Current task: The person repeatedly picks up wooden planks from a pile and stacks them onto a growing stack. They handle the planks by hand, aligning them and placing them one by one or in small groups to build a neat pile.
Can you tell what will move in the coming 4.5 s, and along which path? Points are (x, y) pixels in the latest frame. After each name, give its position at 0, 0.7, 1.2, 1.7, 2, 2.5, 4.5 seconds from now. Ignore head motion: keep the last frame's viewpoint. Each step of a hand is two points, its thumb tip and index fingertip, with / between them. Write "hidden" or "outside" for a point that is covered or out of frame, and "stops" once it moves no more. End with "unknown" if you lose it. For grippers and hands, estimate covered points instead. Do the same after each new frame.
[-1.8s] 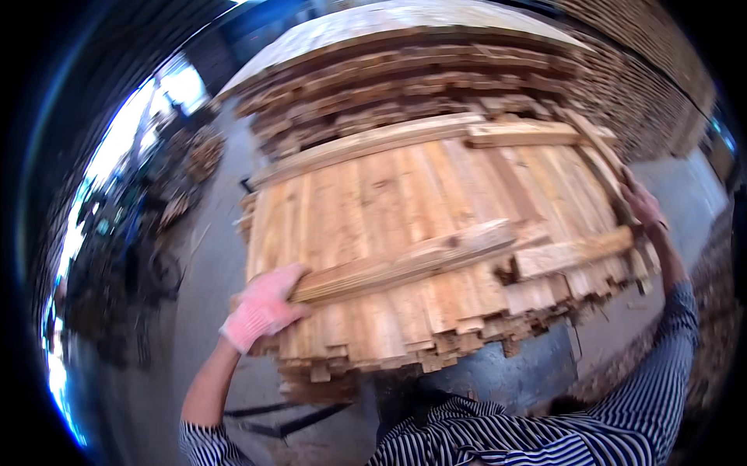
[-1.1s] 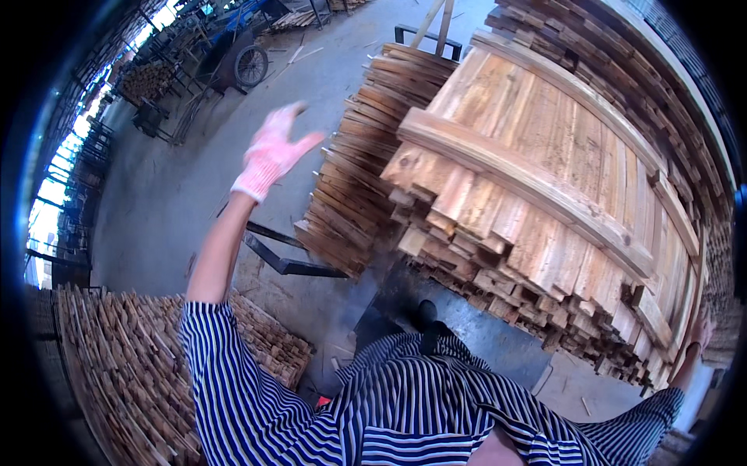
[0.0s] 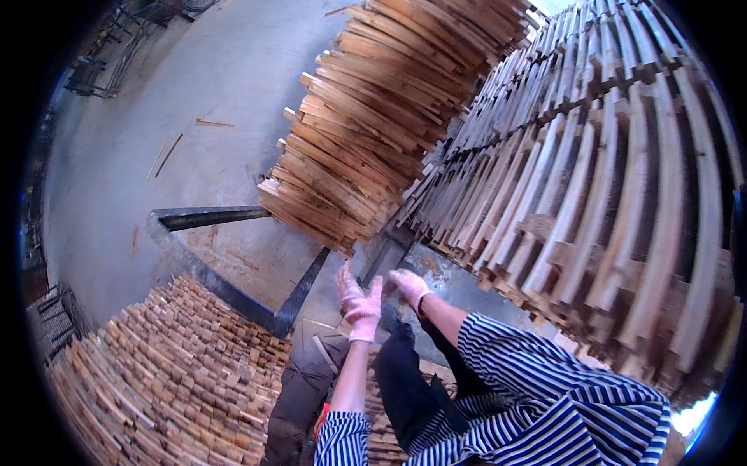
left hand: (378, 277)/(344, 263) (337, 197)/(321, 205) (344, 196)/(331, 202) (338, 187)/(329, 191) (325, 190)/(330, 190) (334, 232)/(338, 229) (323, 215)/(333, 209)
right hand: (389, 273)/(390, 275) (395, 175)/(406, 178) (404, 197)/(396, 181) (393, 185)/(405, 183) (389, 183)/(403, 181) (385, 184)/(397, 179) (362, 213)/(360, 203)

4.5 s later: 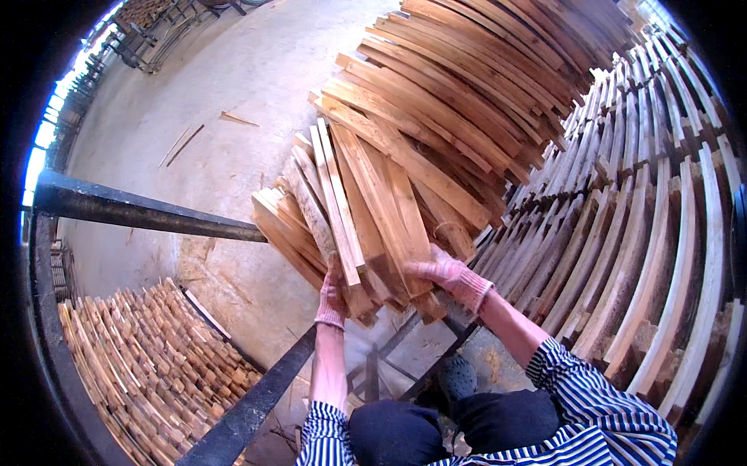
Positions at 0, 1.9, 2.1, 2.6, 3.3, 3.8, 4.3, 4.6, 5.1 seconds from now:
bundle of wooden planks: (368, 219) (411, 380) (397, 403) hidden hidden hidden hidden hidden hidden
left hand: (333, 258)/(353, 251) outside/(395, 443) outside/(372, 465) unknown
right hand: (404, 268)/(401, 249) (488, 410)/(452, 403) (485, 462)/(444, 446) unknown

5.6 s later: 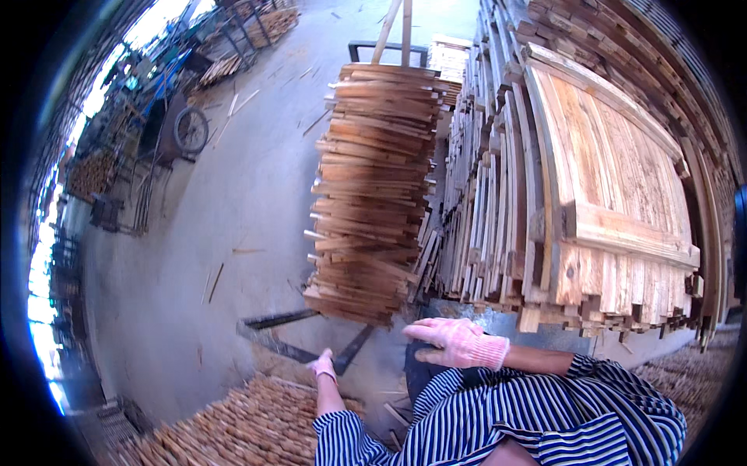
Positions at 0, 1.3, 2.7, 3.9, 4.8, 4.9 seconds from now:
bundle of wooden planks: hidden (371, 97) (379, 81) (373, 110) stops
left hand: (328, 355)/(316, 368) (303, 272)/(304, 281) (387, 99)/(391, 110) (368, 131)/(379, 139) (382, 146)/(387, 146) (388, 144)/(390, 143)
right hand: (420, 360)/(406, 333) (390, 150)/(403, 151) (405, 83)/(410, 68) (420, 111)/(432, 103) (394, 93)/(400, 98) (374, 94)/(379, 97)

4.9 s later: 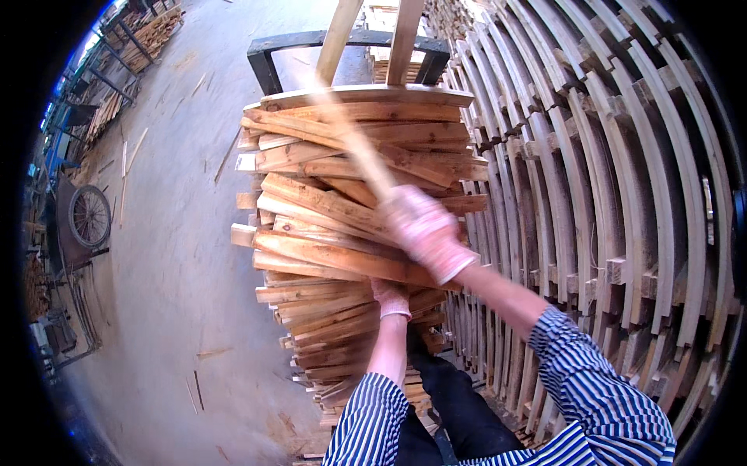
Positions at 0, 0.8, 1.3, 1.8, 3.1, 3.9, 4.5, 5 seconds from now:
bundle of wooden planks: (350, 233) (367, 252) (346, 341) (360, 451) hidden hidden (702, 383) hidden
left hand: (385, 264)/(381, 250) (362, 274)/(377, 258) (298, 352)/(317, 333) (314, 432)/(325, 418) unknown
right hand: (370, 229)/(379, 222) (404, 266)/(404, 218) (371, 375)/(372, 320) (378, 460)/(362, 437) unknown

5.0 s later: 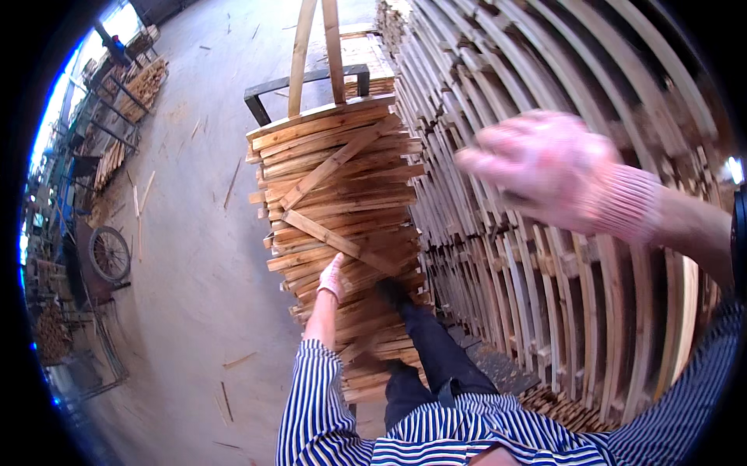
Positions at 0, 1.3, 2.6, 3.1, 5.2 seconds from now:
bundle of wooden planks: (338, 216) (333, 202) (325, 241) (336, 280) (714, 354)
left hand: (339, 255)/(337, 262) (341, 225)/(353, 211) (305, 271)/(318, 261) (308, 307)/(325, 294) (696, 345)/(698, 338)
right hand: (501, 183)/(467, 149) (345, 214)/(353, 203) (376, 245)/(380, 241) (358, 282)/(353, 273) (716, 329)/(723, 315)

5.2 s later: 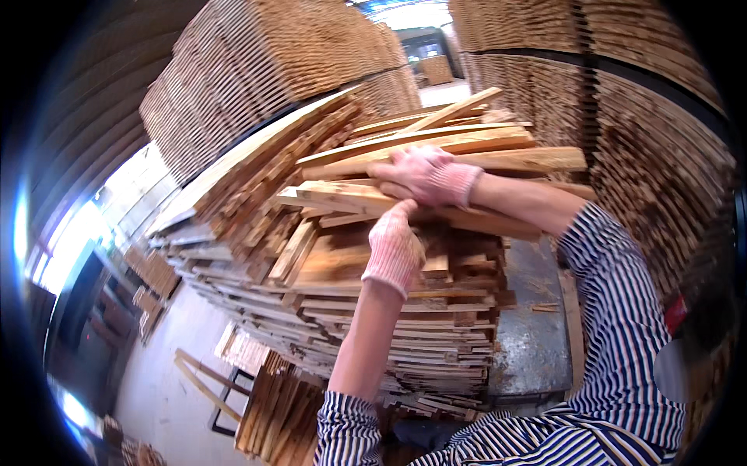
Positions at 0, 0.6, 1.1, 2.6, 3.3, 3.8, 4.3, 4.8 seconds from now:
bundle of wooden planks: (426, 181) (426, 191) (394, 196) hidden hidden hidden hidden hidden
single pale wooden plank: (208, 391) (208, 391) (208, 391) (208, 391) (215, 370) (235, 386) (220, 415) (276, 419)
single brown wooden plank: (212, 373) (212, 373) (212, 373) (212, 373) (212, 373) (212, 373) (213, 375) (269, 423)
left hand: (427, 209)/(430, 201) (353, 209)/(361, 213) (319, 200)/(335, 202) (314, 452)/(317, 460) (211, 346)/(204, 352) (254, 382)/(246, 377) (228, 425)/(223, 422) (260, 436)/(279, 437)
right hand: (399, 188)/(397, 172) (406, 235)/(390, 205) (417, 227)/(390, 196) (331, 412)/(328, 403) (259, 367)/(262, 357) (241, 362)/(247, 358) (231, 388)/(222, 379) (254, 389)/(251, 377)

